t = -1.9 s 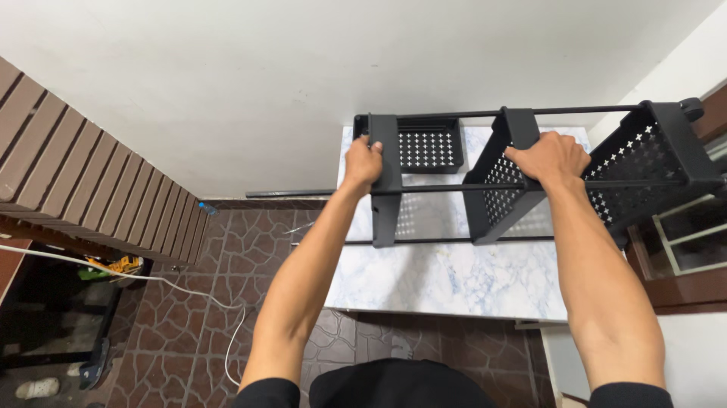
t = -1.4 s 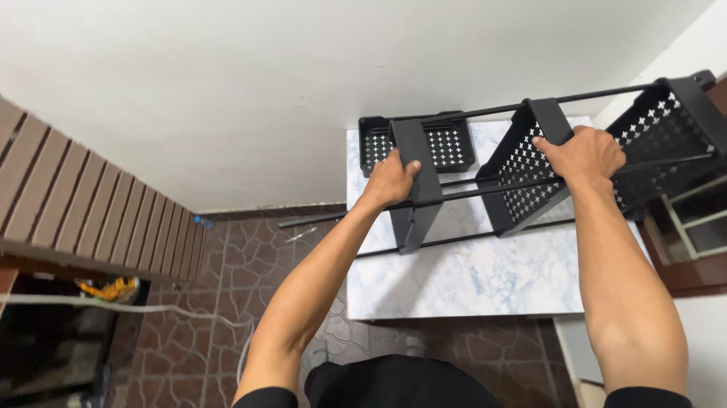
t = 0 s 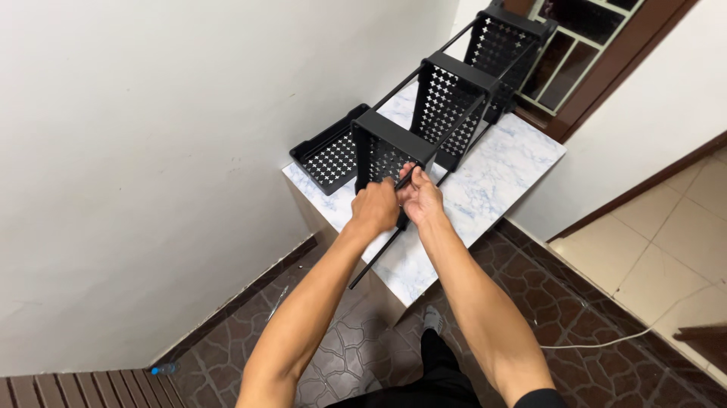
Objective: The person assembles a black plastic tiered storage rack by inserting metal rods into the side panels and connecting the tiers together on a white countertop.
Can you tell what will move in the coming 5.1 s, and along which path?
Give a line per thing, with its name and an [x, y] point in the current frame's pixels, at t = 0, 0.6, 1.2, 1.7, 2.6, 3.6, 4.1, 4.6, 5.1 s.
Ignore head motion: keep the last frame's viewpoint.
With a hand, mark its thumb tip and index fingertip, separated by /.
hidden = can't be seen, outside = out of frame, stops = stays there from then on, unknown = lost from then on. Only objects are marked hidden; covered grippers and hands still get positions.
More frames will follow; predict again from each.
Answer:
black metal rod: [394, 188] [394, 193] [383, 199] [378, 199] [376, 198] stops
left hand: [399, 197]/[389, 197] [398, 190]/[394, 209] [374, 207]/[368, 216] [373, 211]/[362, 217] [375, 207]/[363, 214] [373, 215]/[355, 212] [368, 212]/[357, 211] [368, 210]/[359, 213] [362, 211]/[360, 210]
right hand: [417, 166]/[412, 163] [420, 164]/[412, 161] [409, 168]/[405, 159] [398, 173]/[395, 168] [399, 173]/[396, 168] [387, 179]/[388, 174] [387, 178]/[384, 175] stops

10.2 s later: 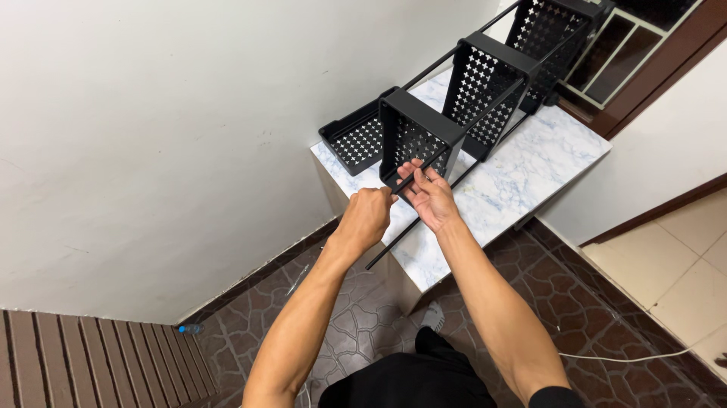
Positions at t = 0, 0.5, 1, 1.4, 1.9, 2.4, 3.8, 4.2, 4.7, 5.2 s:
left hand: [395, 198]/[387, 203] [396, 197]/[387, 201] [395, 197]/[388, 202] [396, 200]/[388, 200] [394, 197]/[387, 196] [398, 200]/[387, 194] [386, 198]/[390, 193] [390, 197]/[388, 195] [393, 197]/[390, 179] [388, 195]/[385, 184]
right hand: [419, 172]/[415, 164] [420, 172]/[415, 167] [420, 172]/[413, 166] [416, 167]/[412, 171] [413, 169]/[407, 171] [415, 166]/[409, 169] [420, 171]/[413, 165] [415, 173]/[433, 163] [413, 175]/[404, 168] [412, 172]/[403, 167]

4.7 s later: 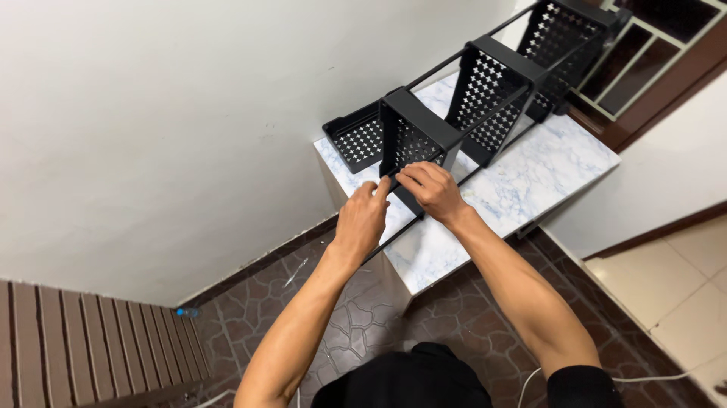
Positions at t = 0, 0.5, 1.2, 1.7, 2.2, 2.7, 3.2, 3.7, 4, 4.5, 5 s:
left hand: [387, 203]/[385, 184] [383, 201]/[380, 189] [383, 200]/[380, 188] [380, 200]/[382, 192] [391, 200]/[388, 189] [390, 197]/[386, 190] [388, 197]/[387, 189] [391, 196]/[389, 191] [401, 198]/[394, 186] [398, 197]/[392, 186] [395, 195]/[391, 185]
right hand: [409, 181]/[401, 174] [408, 179]/[399, 173] [409, 178]/[397, 172] [415, 168]/[408, 167] stops

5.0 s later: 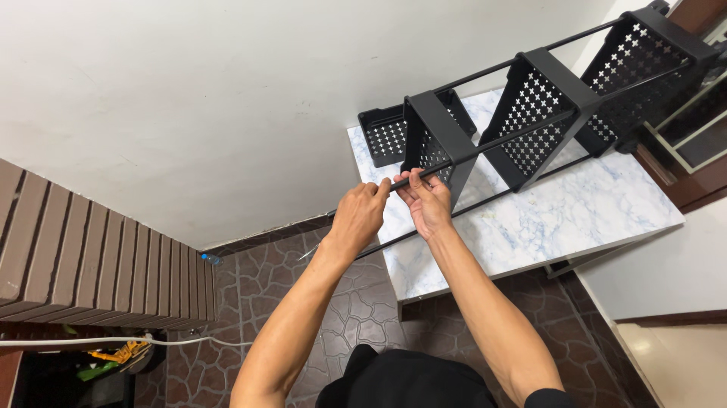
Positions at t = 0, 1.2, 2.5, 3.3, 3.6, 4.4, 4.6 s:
black metal rod: [391, 188] [390, 186] [385, 201] [350, 199] [306, 191] [308, 176] [316, 161]
left hand: [385, 197]/[383, 187] [379, 195]/[382, 187] [374, 240]/[375, 235] [307, 223]/[312, 217] [262, 200]/[266, 195] [283, 214]/[288, 209] [290, 200]/[297, 199]
right hand: [415, 174]/[413, 172] [414, 173]/[414, 175] [390, 191]/[393, 162] [383, 183]/[379, 178] [352, 182]/[348, 177] [330, 176]/[336, 170] [338, 163]/[342, 155]

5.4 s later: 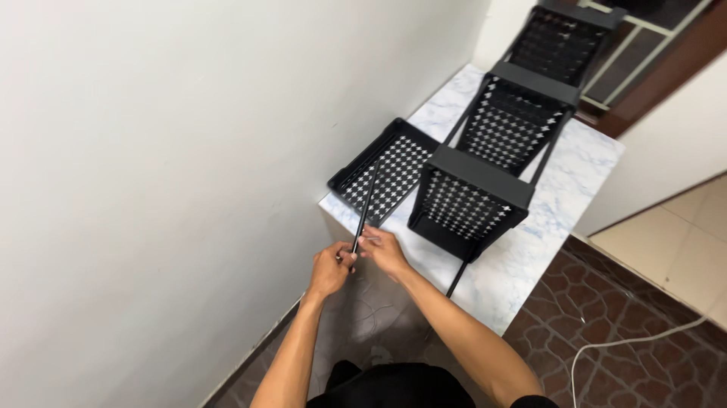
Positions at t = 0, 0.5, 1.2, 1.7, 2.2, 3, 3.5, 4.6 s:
black metal rod: [366, 211] [388, 187] [395, 181] [399, 182] [395, 182] [370, 183] stops
left hand: [354, 254]/[353, 248] [359, 210]/[359, 205] [359, 182]/[361, 179] [360, 183]/[361, 180] [359, 177]/[359, 181] [370, 206]/[370, 204] [440, 277]/[441, 273] [512, 272]/[498, 252]
right hand: [360, 238]/[362, 225] [365, 200]/[369, 202] [373, 174]/[369, 186] [375, 169]/[371, 182] [374, 173]/[367, 186] [394, 236]/[394, 238] [481, 304]/[478, 301] [538, 237]/[532, 238]

